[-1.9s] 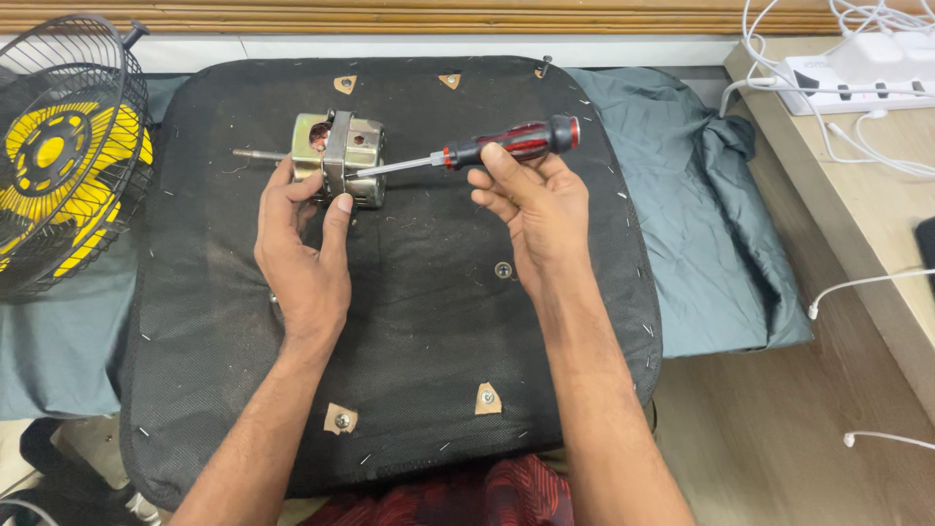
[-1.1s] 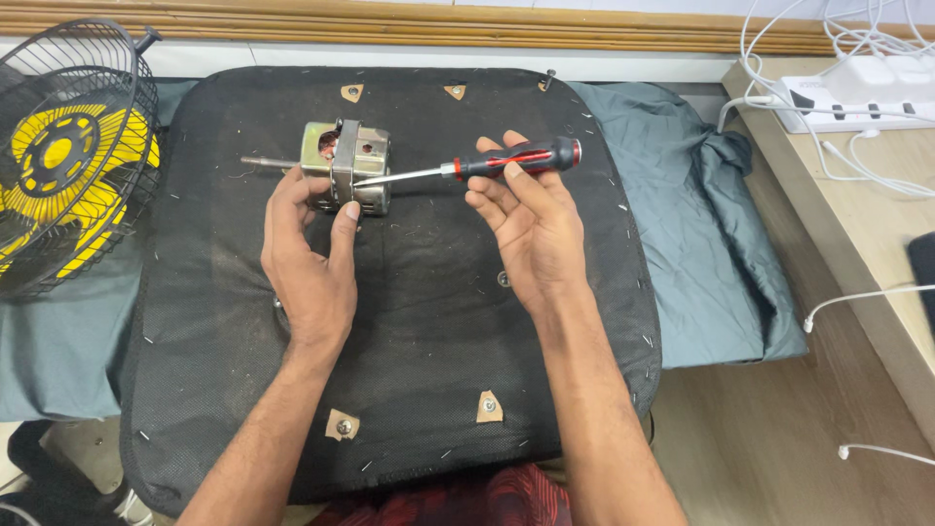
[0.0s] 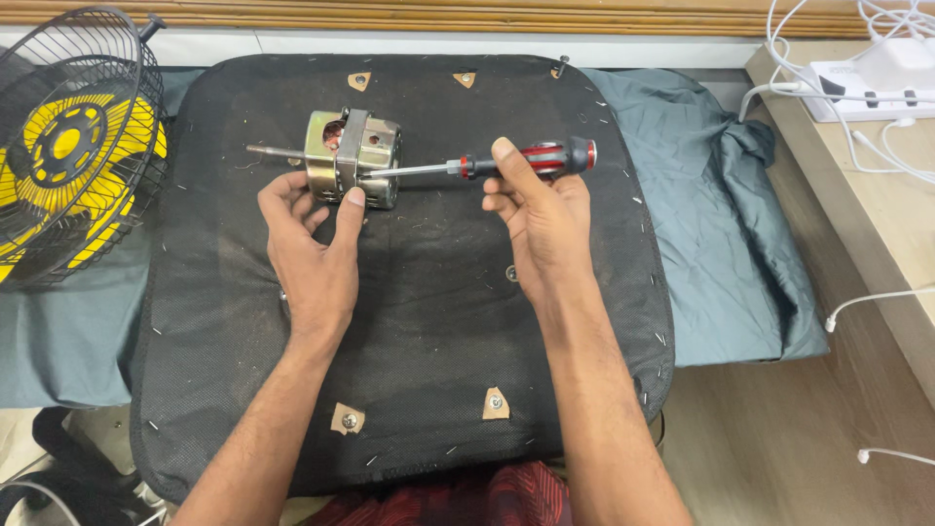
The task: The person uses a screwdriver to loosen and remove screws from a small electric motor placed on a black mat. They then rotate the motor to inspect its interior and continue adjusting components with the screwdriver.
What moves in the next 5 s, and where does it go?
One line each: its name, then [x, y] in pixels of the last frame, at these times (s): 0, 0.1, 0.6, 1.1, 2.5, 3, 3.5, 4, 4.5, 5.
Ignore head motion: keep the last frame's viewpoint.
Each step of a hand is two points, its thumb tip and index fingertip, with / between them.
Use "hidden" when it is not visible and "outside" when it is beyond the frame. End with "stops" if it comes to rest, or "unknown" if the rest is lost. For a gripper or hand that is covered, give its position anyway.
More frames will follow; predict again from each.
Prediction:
red and black screwdriver: [481, 165] [481, 158] [482, 151] [480, 150] [481, 149] [480, 149] [482, 151] [482, 155] [479, 142] [480, 150]
right hand: [501, 142]/[504, 149] [512, 154]/[522, 134] [515, 141]/[519, 122] [512, 137]/[519, 123] [513, 142]/[530, 118] [516, 145]/[523, 120] [508, 138]/[522, 129] [509, 146]/[527, 117] [516, 140]/[530, 112] [510, 141]/[525, 121]

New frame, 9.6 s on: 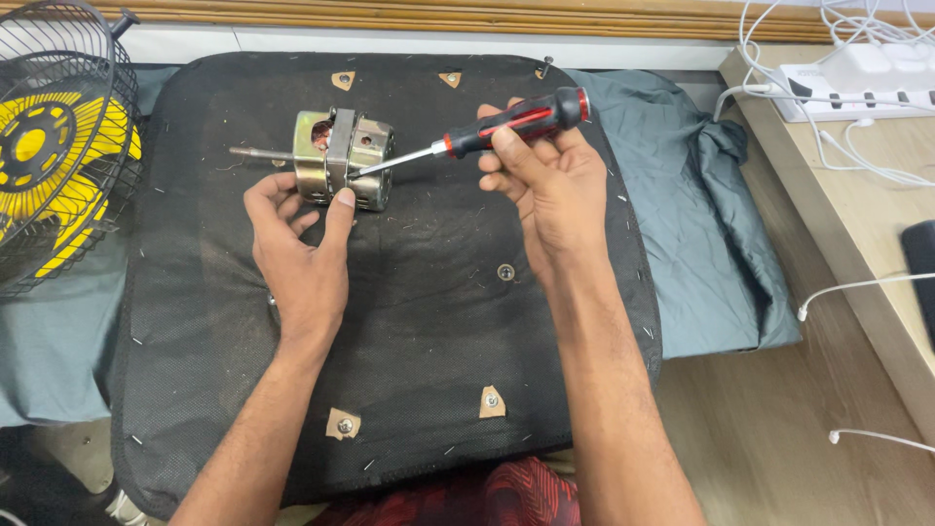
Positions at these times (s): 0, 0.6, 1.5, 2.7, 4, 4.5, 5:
red and black screwdriver: [470, 139] [472, 145] [472, 141] [476, 161] [470, 135] stops
left hand: [344, 194]/[295, 176] [345, 194]/[296, 176] [343, 194]/[296, 178] [392, 198]/[289, 136] [399, 187]/[299, 133] [396, 196]/[299, 139] [393, 194]/[301, 138]
right hand: [503, 131]/[511, 106] [503, 136]/[518, 105] [496, 132]/[505, 118] [502, 138]/[503, 141] [516, 123]/[514, 103] [513, 132]/[520, 89] [507, 128]/[511, 100]

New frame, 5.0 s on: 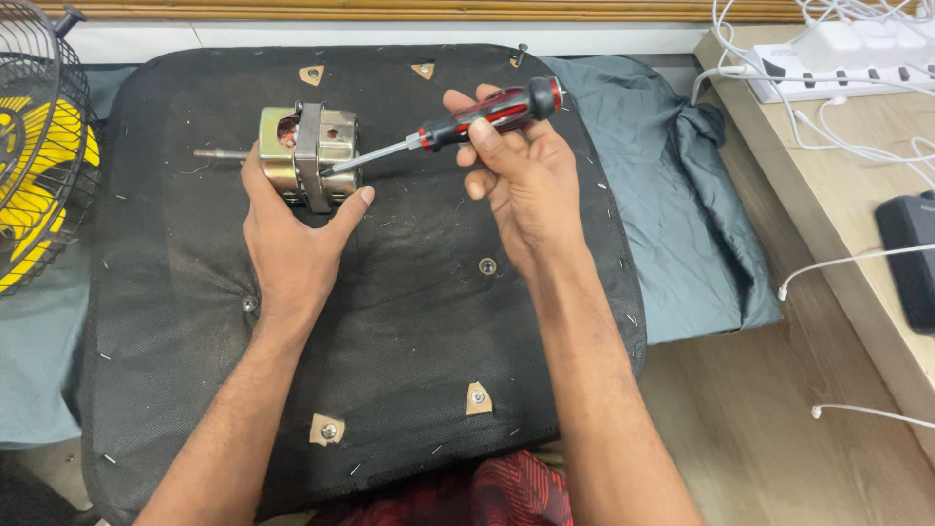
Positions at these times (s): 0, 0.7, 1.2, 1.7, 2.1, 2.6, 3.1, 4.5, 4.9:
red and black screwdriver: [444, 133] [444, 127] [440, 133] [447, 135] [453, 134] [441, 140] [443, 140] [478, 141] [453, 126]
left hand: [366, 193]/[265, 138] [359, 206]/[239, 143] [248, 152]/[268, 153] [263, 157]/[249, 150] [371, 200]/[224, 142] [363, 194]/[225, 126] [366, 194]/[246, 118] [343, 194]/[244, 110] [347, 201]/[250, 114]
right hand: [478, 121]/[482, 92] [480, 121]/[483, 78] [485, 126]/[485, 86] [483, 114]/[491, 114] [485, 123]/[500, 92] [478, 120]/[480, 101] [471, 122]/[485, 120] [564, 127]/[526, 133] [526, 113]/[506, 124]

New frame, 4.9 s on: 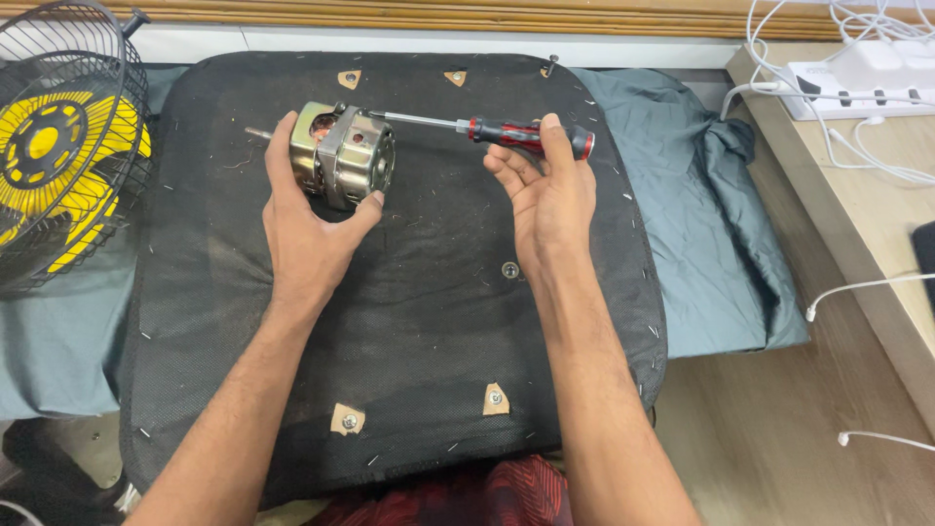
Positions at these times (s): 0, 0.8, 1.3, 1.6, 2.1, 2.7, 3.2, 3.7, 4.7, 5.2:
red and black screwdriver: [482, 130] [469, 113] [468, 108] [471, 103] [472, 104] [468, 104] [469, 111] [470, 106] [469, 101] [472, 117]
right hand: [555, 119]/[534, 129] [523, 107]/[526, 97] [510, 96]/[514, 94] [508, 93]/[525, 76] [505, 94]/[514, 97] [506, 99]/[520, 82] [514, 93]/[519, 85] [506, 101]/[518, 84] [503, 99]/[513, 80] [507, 94]/[509, 95]

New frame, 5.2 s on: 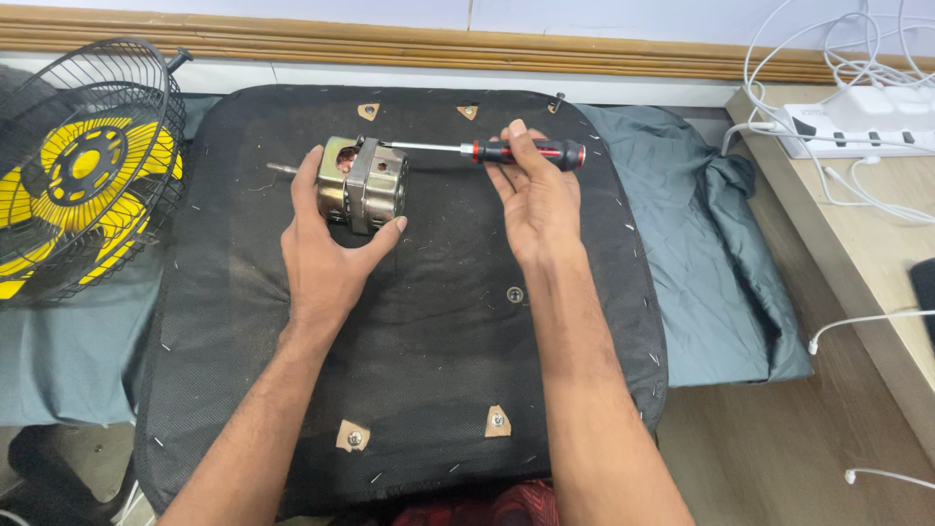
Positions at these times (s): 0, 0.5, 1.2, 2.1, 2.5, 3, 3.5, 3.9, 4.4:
right hand: [519, 130]/[521, 131] [514, 137]/[531, 117] [512, 138]/[526, 114] [511, 131]/[521, 132] [521, 124]/[521, 120] [506, 128]/[527, 106] [504, 129]/[521, 124] [506, 131]/[514, 138] [504, 133]/[520, 115]

